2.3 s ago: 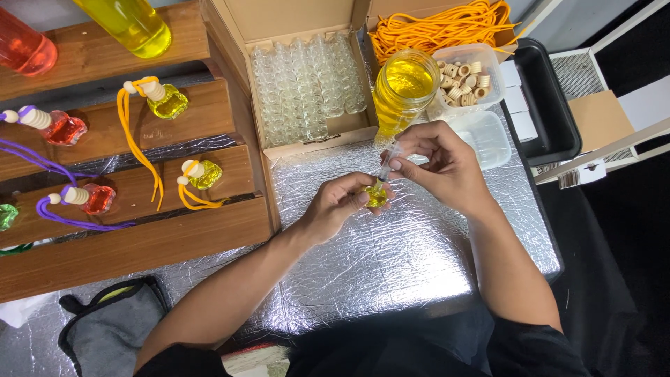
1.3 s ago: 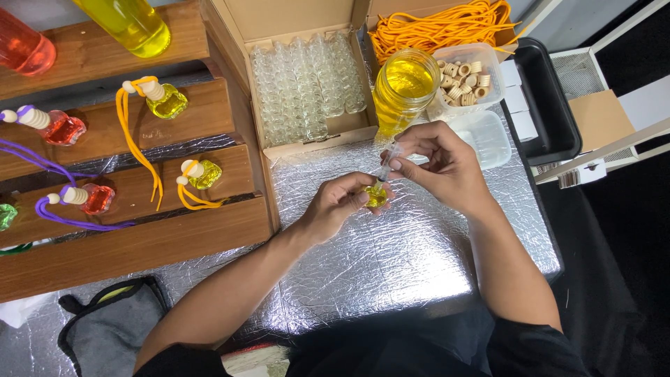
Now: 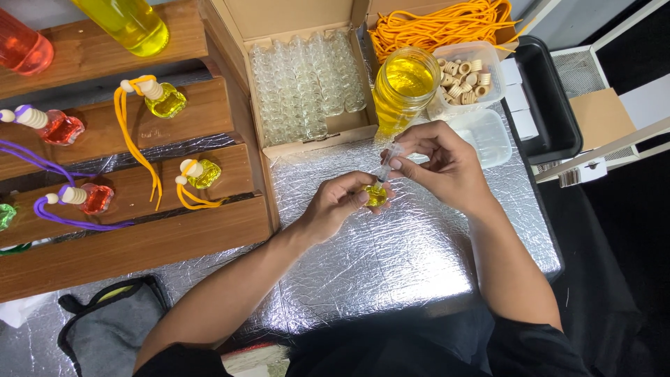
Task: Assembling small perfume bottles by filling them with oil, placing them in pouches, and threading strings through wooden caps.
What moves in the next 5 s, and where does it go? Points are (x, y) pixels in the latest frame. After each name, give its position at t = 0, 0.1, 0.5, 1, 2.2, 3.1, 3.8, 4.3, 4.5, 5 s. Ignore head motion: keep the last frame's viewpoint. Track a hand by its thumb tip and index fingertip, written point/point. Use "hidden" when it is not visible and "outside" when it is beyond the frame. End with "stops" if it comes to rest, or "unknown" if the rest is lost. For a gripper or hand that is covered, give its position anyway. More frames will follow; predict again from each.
clear plastic syringe: (389, 161) (390, 161) (389, 162) (389, 162) (390, 156) (414, 137) (470, 144) hidden hidden hidden
left hand: (371, 192)/(388, 185) (372, 192)/(388, 186) (373, 192)/(388, 186) (372, 192)/(388, 188) (372, 189)/(383, 175) (371, 189)/(383, 175) (370, 188)/(371, 178) (368, 186)/(367, 179) stops
right hand: (396, 163)/(401, 139) (395, 164)/(400, 139) (396, 163)/(401, 140) (395, 164)/(400, 141) (395, 155)/(402, 127) (421, 136)/(432, 106) (465, 130)/(484, 120) (456, 145)/(460, 128) (463, 130)/(467, 120) (411, 136)/(410, 138)

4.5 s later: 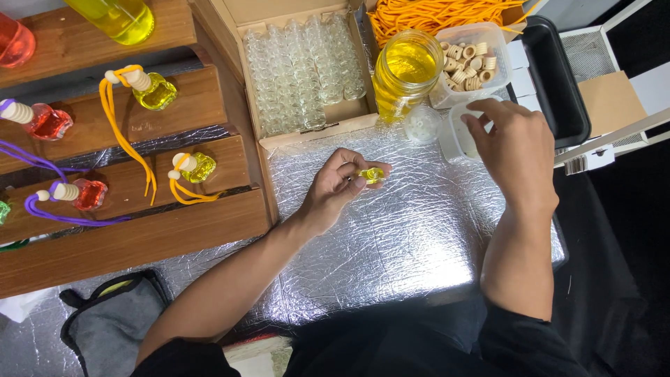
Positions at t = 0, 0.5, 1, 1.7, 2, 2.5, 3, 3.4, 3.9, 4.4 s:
left hand: (366, 178)/(366, 170) (367, 178)/(367, 165) (367, 179)/(367, 166) (368, 180)/(367, 166) (368, 179)/(367, 164) (372, 179)/(371, 164) (368, 177)/(367, 163) (355, 172)/(350, 166) (353, 177)/(351, 173) (359, 174)/(360, 166)
right hand: (467, 118)/(472, 108) (412, 126)/(411, 128) (418, 134)/(417, 132) (408, 130)/(408, 132) (392, 154)/(394, 155) (390, 160)/(380, 156) (376, 180)/(366, 168) (360, 194)/(360, 170) (361, 194)/(351, 165) (360, 192)/(355, 160)

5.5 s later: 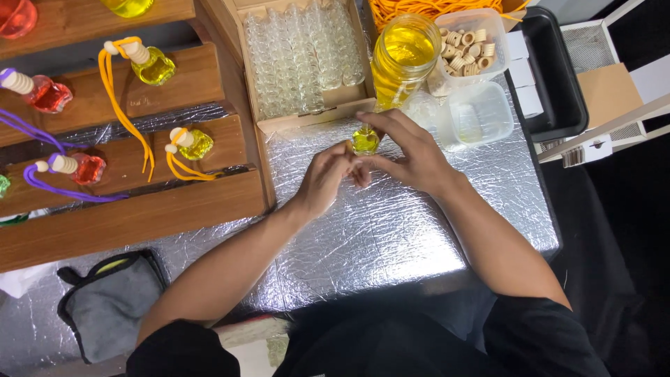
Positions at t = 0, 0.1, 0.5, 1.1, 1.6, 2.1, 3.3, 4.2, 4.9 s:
small glass perfume bottle: (364, 140) (366, 139) (373, 137) (366, 139) (366, 143) (397, 115) (351, 159) (360, 151) (350, 154)
gray cloth with black trim: (112, 305) (112, 305) (112, 305) (118, 301) (296, 273) (375, 189) (360, 186) stops
left hand: (352, 157)/(363, 169) (361, 164)/(365, 185) (369, 207)/(366, 214) (165, 287)/(142, 305) (337, 284)/(338, 278) (384, 173)/(382, 167) (340, 162)/(339, 155) (330, 160)/(335, 162) (343, 170)/(345, 153)
right hand: (359, 159)/(360, 114) (362, 156)/(362, 114) (365, 150)/(363, 112) (358, 160)/(358, 117) (356, 155)/(357, 115) (385, 122)/(409, 79) (358, 174)/(348, 153) (373, 140)/(364, 148) (353, 168)/(355, 146)

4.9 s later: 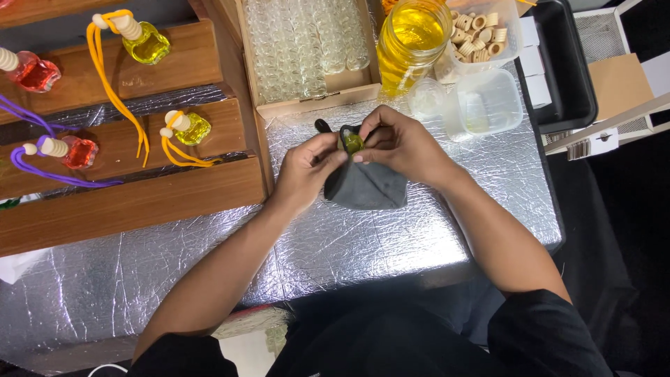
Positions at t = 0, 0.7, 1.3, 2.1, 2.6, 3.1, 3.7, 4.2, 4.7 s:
small glass perfume bottle: (353, 142) (345, 151) (350, 153) (350, 156) (345, 155) (355, 154) (348, 160) (350, 157) (358, 160)
left hand: (345, 159)/(348, 141) (349, 159)/(347, 145) (346, 153)/(351, 157) (354, 169)/(355, 141) (354, 165)/(350, 149) (344, 153)/(352, 151) (343, 157)/(352, 156) (348, 160)/(354, 152) (329, 165)/(355, 139)
right hand: (356, 157)/(359, 134) (356, 159)/(353, 139) (359, 150)/(341, 133) (354, 151)/(362, 147) (353, 151)/(361, 150) (353, 149)/(355, 144) (347, 162)/(342, 158) (359, 152)/(348, 149) (368, 150)/(359, 148)

